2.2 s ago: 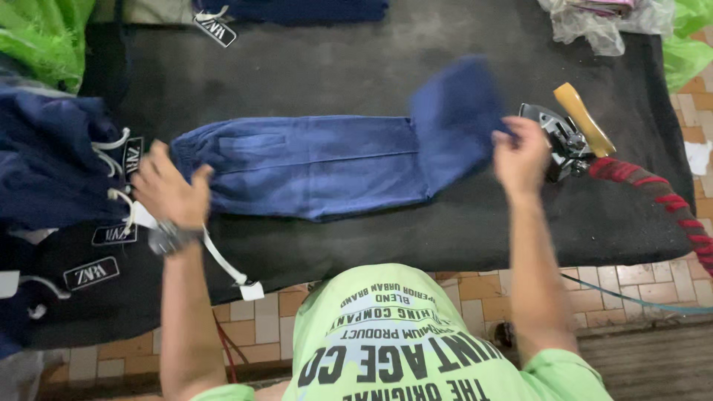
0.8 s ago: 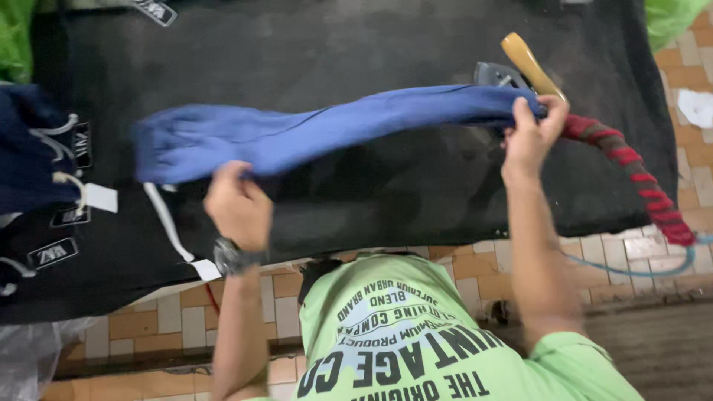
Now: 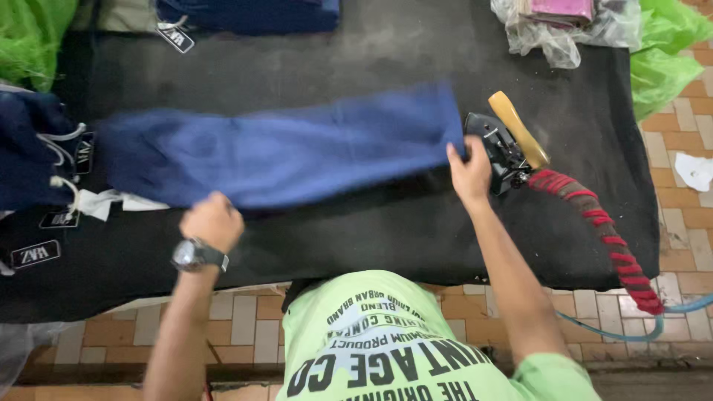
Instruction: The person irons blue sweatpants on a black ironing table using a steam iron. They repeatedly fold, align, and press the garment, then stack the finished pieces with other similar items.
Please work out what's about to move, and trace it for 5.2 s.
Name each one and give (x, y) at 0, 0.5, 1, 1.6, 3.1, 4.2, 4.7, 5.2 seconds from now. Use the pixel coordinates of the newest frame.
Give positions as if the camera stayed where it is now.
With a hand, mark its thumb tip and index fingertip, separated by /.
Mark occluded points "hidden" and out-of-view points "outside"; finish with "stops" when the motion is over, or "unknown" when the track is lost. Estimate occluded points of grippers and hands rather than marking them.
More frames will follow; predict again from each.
blue sweatpants: (290, 154) (323, 174) (328, 160) (331, 179) (289, 169) (322, 171) (302, 169) (298, 178)
steam iron with wooden handle: (499, 147) (499, 147) (499, 147) (556, 126) (387, 162) (161, 169) (339, 167) (528, 143)
left hand: (227, 207)/(219, 205) (387, 153)/(382, 134) (414, 130)/(405, 127) (248, 145)/(232, 137) (258, 218)/(255, 210) (163, 199)/(141, 189) (144, 198)/(127, 184) (188, 166)/(182, 133)
right hand: (447, 144)/(459, 138) (461, 146)/(472, 150) (462, 178)/(489, 133) (555, 150)/(570, 151) (425, 163)/(424, 150) (204, 154)/(195, 142) (383, 162)/(385, 153) (544, 135)/(570, 120)

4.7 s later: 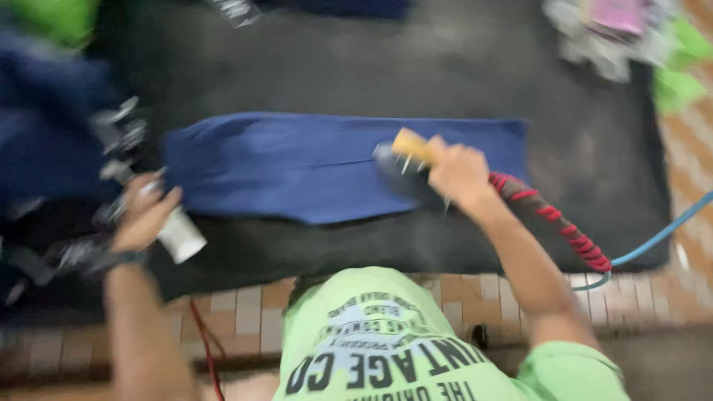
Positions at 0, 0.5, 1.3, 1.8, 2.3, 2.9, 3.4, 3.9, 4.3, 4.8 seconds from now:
blue sweatpants: (340, 164) (337, 173) (358, 111) (365, 158) (364, 152) (364, 152) (342, 157) (346, 182) (343, 154) (339, 157)
steam iron with wooden handle: (414, 169) (572, 154) (611, 150) (611, 150) (611, 150) (595, 147) (498, 140) (368, 134) (492, 119) (549, 154)
left hand: (182, 188)/(159, 172) (231, 156)/(225, 120) (147, 166)/(142, 177) (324, 197)/(307, 174) (398, 187)/(385, 149) (363, 140)/(359, 126) (308, 112)/(306, 103) (274, 153)/(266, 128) (281, 136)/(255, 116) (268, 153)/(228, 135)
right hand: (439, 163)/(439, 154) (581, 146)/(605, 134) (559, 139)/(547, 129) (516, 163)/(528, 157) (509, 157)/(527, 136) (601, 147)/(624, 144) (491, 133)/(498, 115) (352, 120)/(352, 112) (455, 105)/(461, 101) (500, 146)/(504, 133)

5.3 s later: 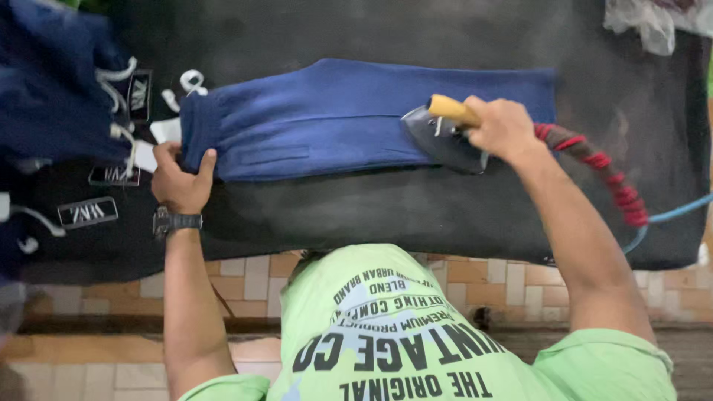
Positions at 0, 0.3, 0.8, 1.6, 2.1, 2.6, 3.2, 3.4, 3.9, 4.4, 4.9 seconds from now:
blue sweatpants: (362, 119) (354, 110) (368, 116) (358, 125) (359, 110) (246, 110) (275, 137) (283, 147) (366, 129) outside outside
steam iron with wooden handle: (448, 134) (368, 155) (241, 116) (600, 129) (608, 134) (608, 134) (608, 134) (608, 134) (608, 134) (608, 134) (617, 134)
left hand: (213, 147)/(175, 140) (201, 151)/(164, 141) (194, 145)/(161, 135) (236, 194)/(210, 182) (366, 162)/(352, 126) (195, 133)/(171, 129) (223, 170)/(204, 158) (232, 195)/(220, 189) (286, 89)/(281, 80) outside outside
right hand: (469, 132)/(469, 113) (391, 145)/(383, 129) (250, 103)/(242, 84) (617, 112)/(643, 104) (533, 113)/(563, 106) (367, 178)/(381, 147) (335, 146)/(358, 103) (378, 197)/(371, 174) (499, 111)/(486, 81) outside (585, 75)/(593, 78)

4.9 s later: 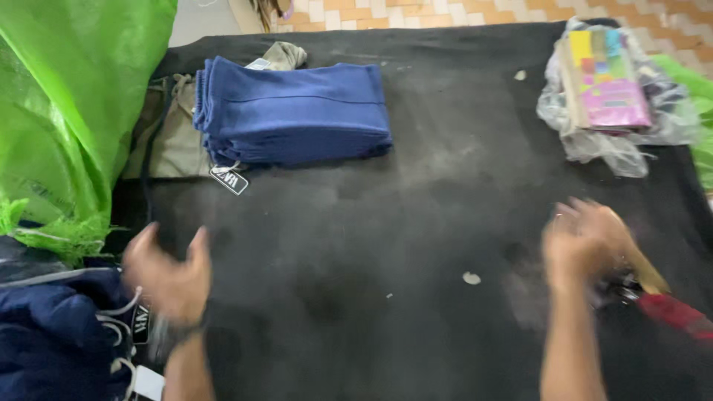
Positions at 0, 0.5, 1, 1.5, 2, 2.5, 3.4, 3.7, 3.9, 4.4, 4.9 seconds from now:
blue sweatpants: hidden (33, 353) outside (367, 349) (409, 323) (329, 314) (365, 313) (377, 291) (393, 315) (403, 317) (387, 327)
steam iron with wooden handle: (622, 267) (556, 203) (530, 198) stops
left hand: (202, 238)/(153, 232) (103, 342)/(56, 368) outside (303, 351)/(291, 333) (340, 319)/(318, 304) (231, 324)/(192, 310) (321, 356)/(315, 352) unknown
right hand: (563, 215)/(572, 216) (553, 239)/(583, 223) (409, 383)/(414, 361) (456, 364)/(470, 352) (522, 317)/(520, 308) (437, 327)/(449, 320) (550, 320)/(567, 320) (532, 318)/(547, 321) (563, 301)/(575, 308) (561, 330)/(578, 329) (549, 328)/(573, 324)

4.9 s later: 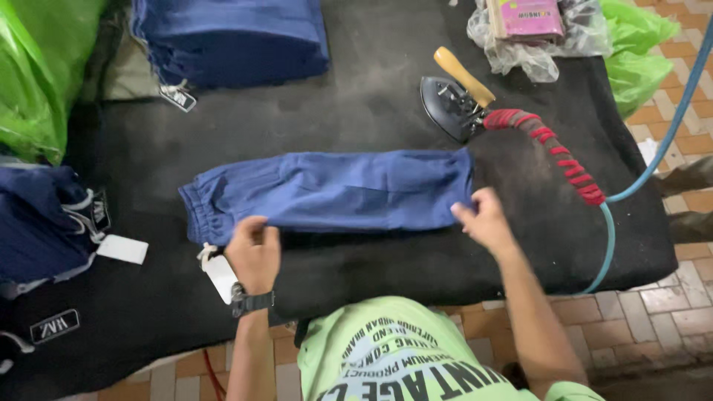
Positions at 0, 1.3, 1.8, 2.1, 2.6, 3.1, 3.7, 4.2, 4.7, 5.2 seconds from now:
blue sweatpants: (332, 195) (292, 200) (296, 200) (298, 198) (306, 192) (305, 193) (299, 198) (307, 194) (308, 189) (321, 193)
steam iron with wooden handle: (455, 98) (455, 98) (455, 98) (455, 98) (464, 79) (399, 157) (380, 148) (417, 188) (362, 187) (325, 155)
left hand: (264, 224)/(257, 217) (331, 211)/(319, 198) (383, 145)/(375, 150) (385, 141)/(379, 139) (333, 154)/(321, 152) (297, 151)/(285, 159) (285, 219)/(275, 220) (297, 243)/(293, 240) (288, 252)/(285, 251) (199, 193)/(188, 180)
right hand: (465, 198)/(484, 193) (437, 159)/(453, 155) (434, 172)/(445, 129) (440, 163)/(453, 125) (475, 78)/(485, 74) (414, 150)/(407, 139) (381, 158)/(386, 133) (439, 176)/(437, 166) (384, 185)/(383, 175) (331, 150)/(341, 138)

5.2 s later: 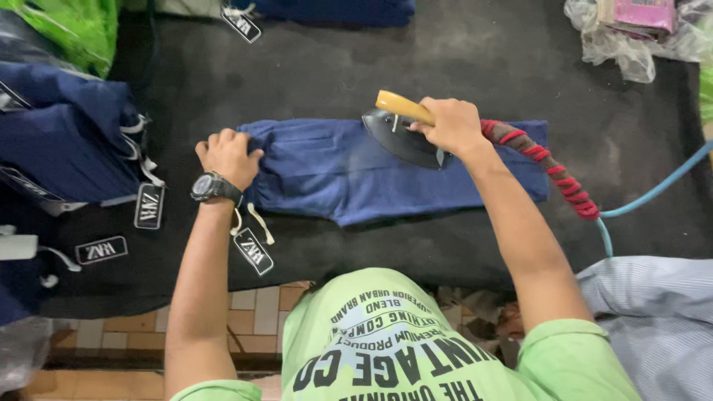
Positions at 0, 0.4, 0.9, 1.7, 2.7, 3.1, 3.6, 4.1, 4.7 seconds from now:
blue sweatpants: (384, 169) (382, 175) (393, 173) (393, 172) (375, 175) (375, 175) (375, 176) (391, 177) (377, 124)
steam iron with wooden handle: (404, 131) (402, 136) (357, 156) (291, 166) (564, 115) (594, 89) stops
left hand: (259, 152)/(248, 136) (246, 132)/(234, 123) (245, 139)/(226, 140) (245, 198)/(246, 197) (346, 228)/(340, 222) (346, 228)/(337, 223) (283, 158)/(284, 135) (271, 176)/(282, 153) (234, 181)/(229, 185)
right hand: (409, 126)/(422, 114) (406, 131)/(419, 123) (362, 146)/(371, 134) (294, 173)/(298, 141) (562, 120)/(587, 97) (488, 138)/(492, 117) (495, 134)/(490, 114) (522, 137)/(514, 125) (544, 146)/(541, 146)

